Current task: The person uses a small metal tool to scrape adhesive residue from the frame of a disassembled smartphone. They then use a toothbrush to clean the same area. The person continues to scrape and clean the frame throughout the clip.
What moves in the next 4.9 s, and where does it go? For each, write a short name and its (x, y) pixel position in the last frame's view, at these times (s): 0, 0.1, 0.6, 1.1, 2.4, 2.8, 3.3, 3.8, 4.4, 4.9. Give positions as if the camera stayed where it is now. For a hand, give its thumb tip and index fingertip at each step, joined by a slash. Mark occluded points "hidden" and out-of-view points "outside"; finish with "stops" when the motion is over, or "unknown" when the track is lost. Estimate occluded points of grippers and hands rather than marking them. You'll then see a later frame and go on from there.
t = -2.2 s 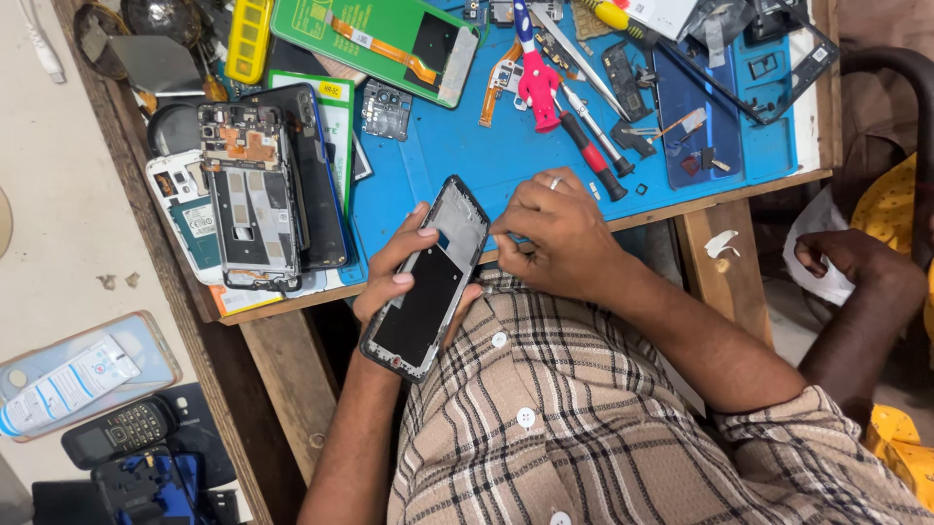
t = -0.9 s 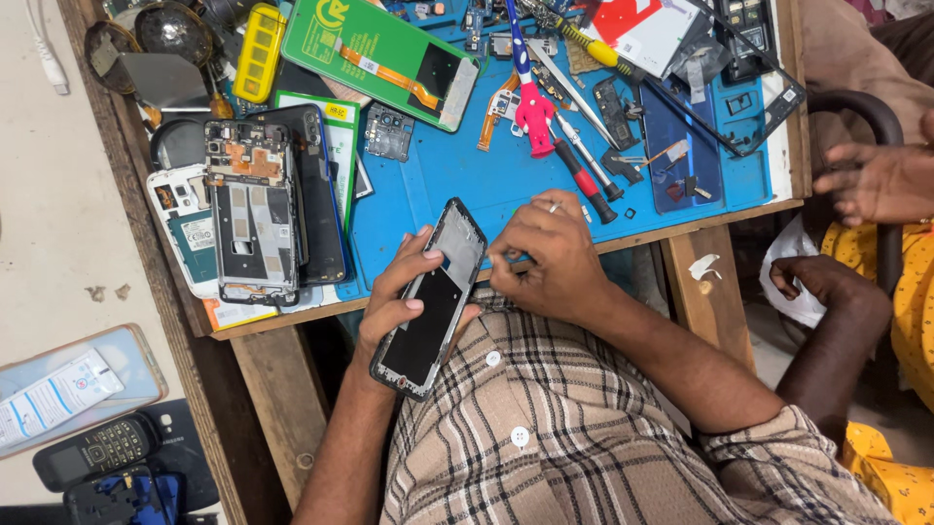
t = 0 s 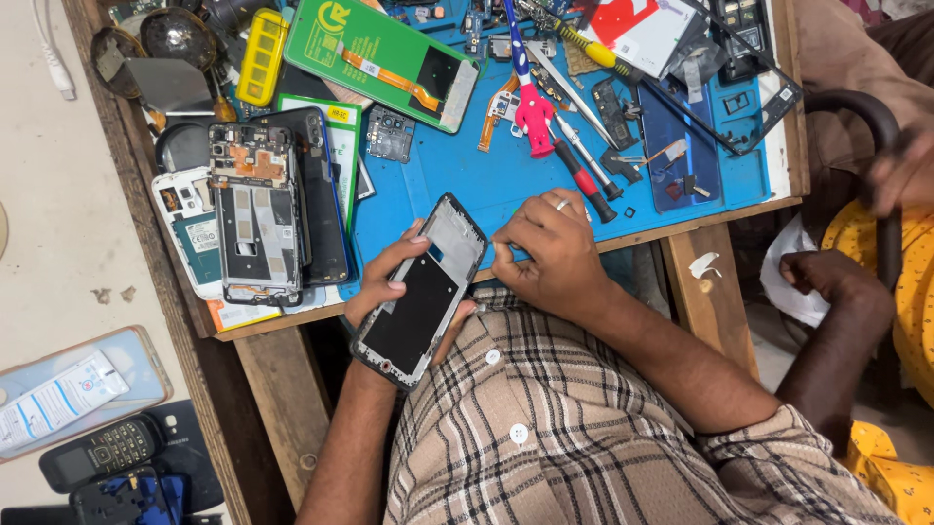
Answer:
gray and black smartphone frame: (420, 292) (417, 288) (414, 287) (420, 287) (434, 289) (435, 288) (434, 288) (416, 285) (412, 279) (407, 271)
small metal scraping tool: (509, 251) (509, 249) (509, 252) (502, 256) (515, 274) (502, 291) (509, 272) (510, 237) (513, 238) hidden
left hand: (479, 302)/(403, 282) (476, 301)/(400, 275) (476, 300)/(398, 269) (479, 302)/(408, 280) (481, 316)/(420, 294) (476, 314)/(425, 296) (477, 319)/(421, 296) (475, 303)/(401, 261) (473, 297)/(396, 253) (466, 291)/(389, 229)
right hand: (499, 245)/(503, 244) (500, 240)/(502, 239) (501, 249)/(503, 248) (497, 257)/(498, 254) (494, 269)/(505, 271) (482, 290)/(495, 282) (496, 263)/(503, 265) (507, 235)/(501, 227) (506, 239)/(504, 234) (493, 232)/(491, 222)

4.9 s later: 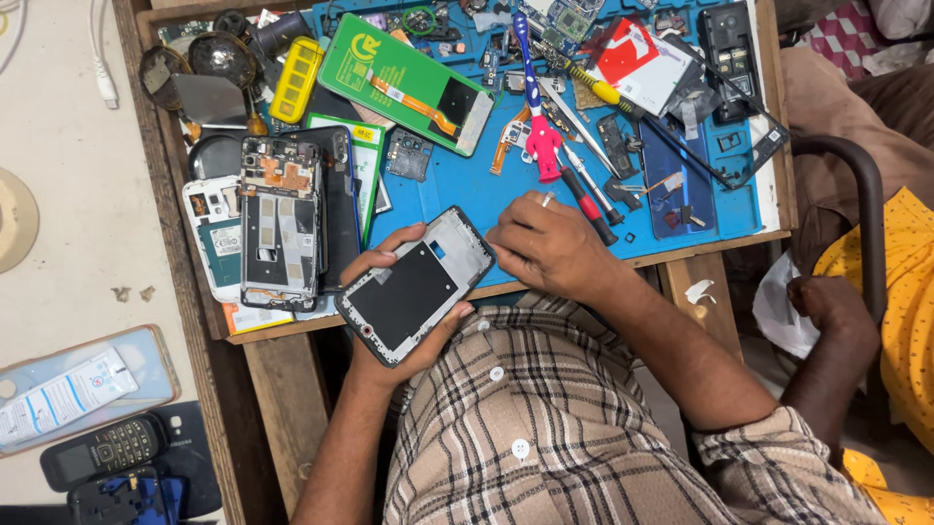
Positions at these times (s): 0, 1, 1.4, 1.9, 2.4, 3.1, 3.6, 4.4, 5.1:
gray and black smartphone frame: (416, 286) (415, 279) (419, 280) (428, 284) (411, 269) (411, 268) (413, 266) (409, 261) (425, 279)
left hand: (472, 307)/(401, 246) (467, 301)/(400, 239) (466, 304)/(393, 239) (440, 297)/(406, 208) (392, 253)/(392, 218) (392, 253)/(394, 219) (395, 253)/(397, 219) (392, 250)/(397, 220) (411, 280)/(400, 231)
right hand: (497, 252)/(496, 242) (484, 233)/(483, 220) (474, 218)/(470, 206) (526, 252)/(512, 241) (471, 245)/(462, 236) (463, 250)/(454, 238) (460, 245)/(448, 232) (498, 247)/(491, 237) (491, 247)/(487, 244)

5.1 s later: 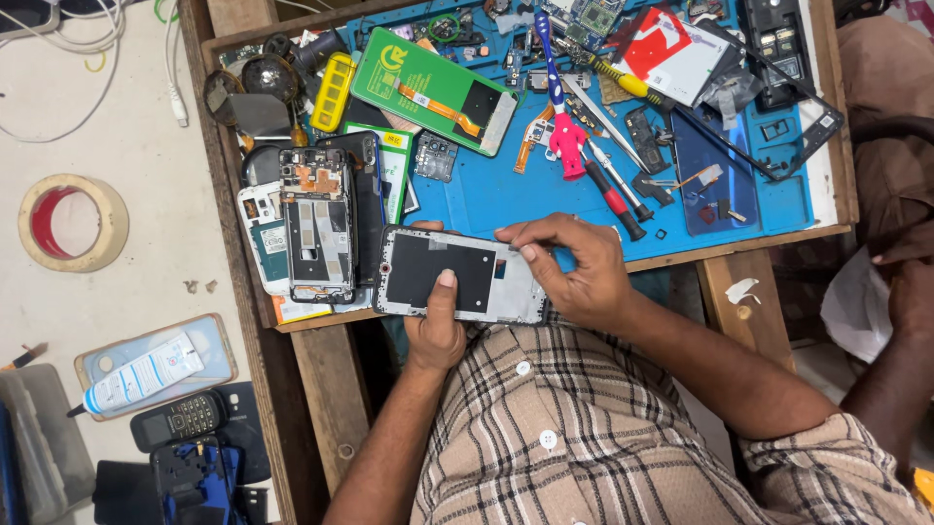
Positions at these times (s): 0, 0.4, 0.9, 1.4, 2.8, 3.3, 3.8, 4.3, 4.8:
gray and black smartphone frame: (461, 276) (462, 275) (489, 276) (544, 316) (528, 293) (529, 293) (529, 298) stops
small metal scraping tool: hidden hidden hidden hidden (554, 274) (552, 275) (558, 277) (555, 273) (566, 243)
left hand: (448, 276)/(438, 231) (448, 275)/(434, 230) (521, 320)/(501, 262) (488, 252)/(573, 263) (496, 260)/(556, 270) (497, 259)/(554, 272) (495, 255)/(557, 273) (497, 256)/(558, 274) (502, 258)/(561, 268)
right hand: (521, 246)/(518, 242) (522, 250)/(518, 244) (554, 221)/(551, 216) (566, 236)/(557, 238) (530, 271)/(531, 263) (528, 277)/(529, 269) (531, 274)/(533, 267) (530, 272)/(530, 263) (546, 235)/(548, 228)

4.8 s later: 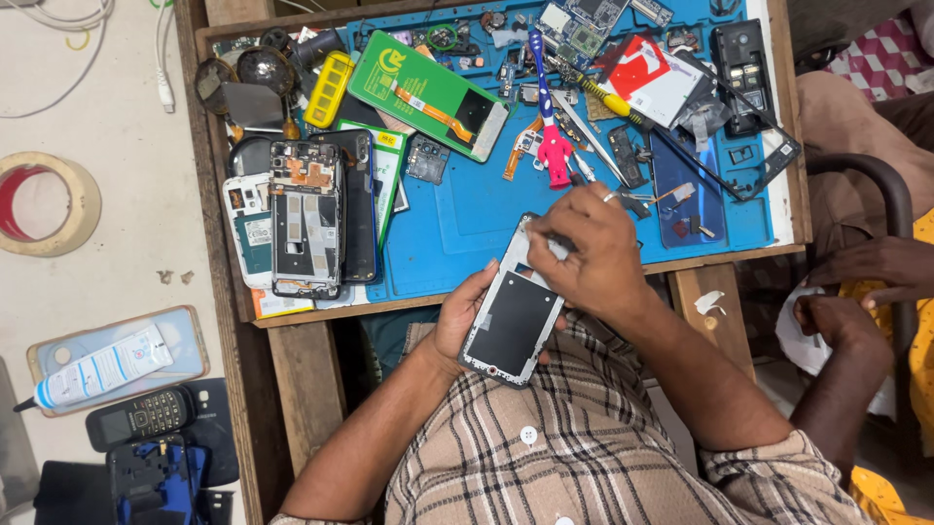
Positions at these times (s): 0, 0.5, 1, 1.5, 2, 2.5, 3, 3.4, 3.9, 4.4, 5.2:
small metal scraping tool: (553, 245) (551, 260) (543, 275) (540, 280) (537, 284) (534, 289) (529, 294) (514, 332) hidden hidden (547, 252)
right hand: (535, 237)/(537, 230) (530, 256)/(533, 249) (522, 270)/(524, 261) (518, 297)/(519, 292) (513, 303)/(516, 302) (522, 283)/(524, 275) (512, 287)/(513, 282) (499, 322)/(494, 316) (487, 332)/(493, 328) (474, 375)/(466, 361) (527, 248)/(529, 241)

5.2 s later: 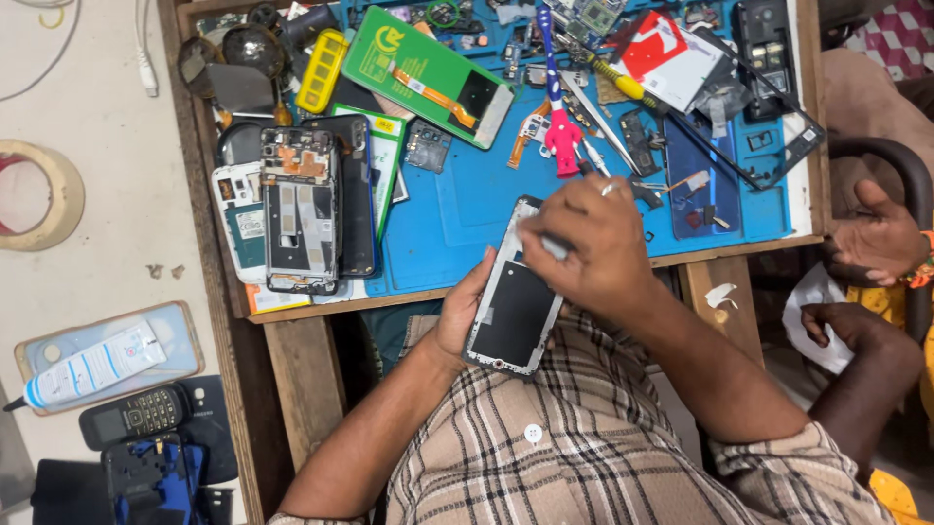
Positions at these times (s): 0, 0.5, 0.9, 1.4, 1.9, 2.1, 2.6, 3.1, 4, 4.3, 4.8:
gray and black smartphone frame: (520, 289) (517, 288) (518, 292) (519, 293) (518, 295) (518, 294) (517, 294) (511, 289) (513, 263) (508, 268) (494, 270)
small metal scraping tool: (550, 245) (554, 241) (555, 246) (557, 231) (553, 240) (556, 229) (549, 245) (539, 255) (571, 212) (549, 215) (490, 242)
left hand: (487, 249)/(549, 269) (483, 254)/(548, 266) (484, 247)/(552, 272) (480, 251)/(553, 269) (480, 253)/(553, 273) (476, 255)/(549, 271) (479, 251)/(556, 281) (469, 249)/(539, 272) (461, 241)/(543, 234) (420, 236)/(536, 219) (428, 230)/(518, 208)
right hand: (529, 241)/(532, 234) (531, 230)/(535, 225) (529, 232)/(535, 226) (532, 220)/(540, 213) (524, 227)/(532, 222) (531, 215)/(541, 215) (520, 237)/(531, 230) (515, 251)/(521, 242) (545, 214)/(547, 202) (529, 215)/(530, 207) (464, 227)/(458, 213)

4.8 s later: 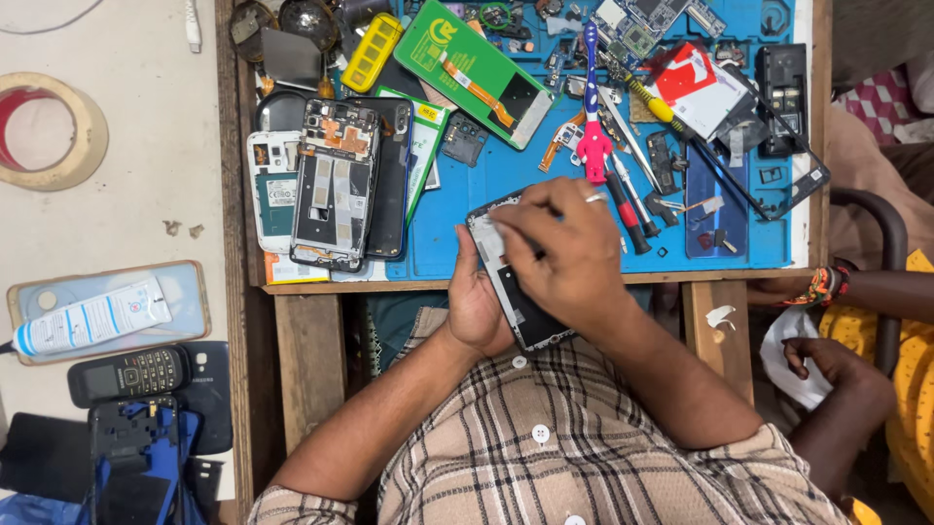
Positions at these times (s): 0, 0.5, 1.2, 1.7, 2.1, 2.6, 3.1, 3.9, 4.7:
gray and black smartphone frame: (518, 274) (518, 280) (518, 285) (520, 287) (521, 288) (485, 246) (480, 193) (544, 283) (457, 214)
small metal scraping tool: (528, 245) hidden hidden hidden hidden hidden hidden hidden (609, 213)
right hand: (502, 228)/(500, 213) (488, 235)/(491, 225) (498, 225)/(499, 214) (490, 231)/(492, 221) (490, 230)/(497, 221) (554, 200)/(554, 186) (544, 207)/(540, 201) (612, 226)/(604, 220) (579, 203)/(582, 195)

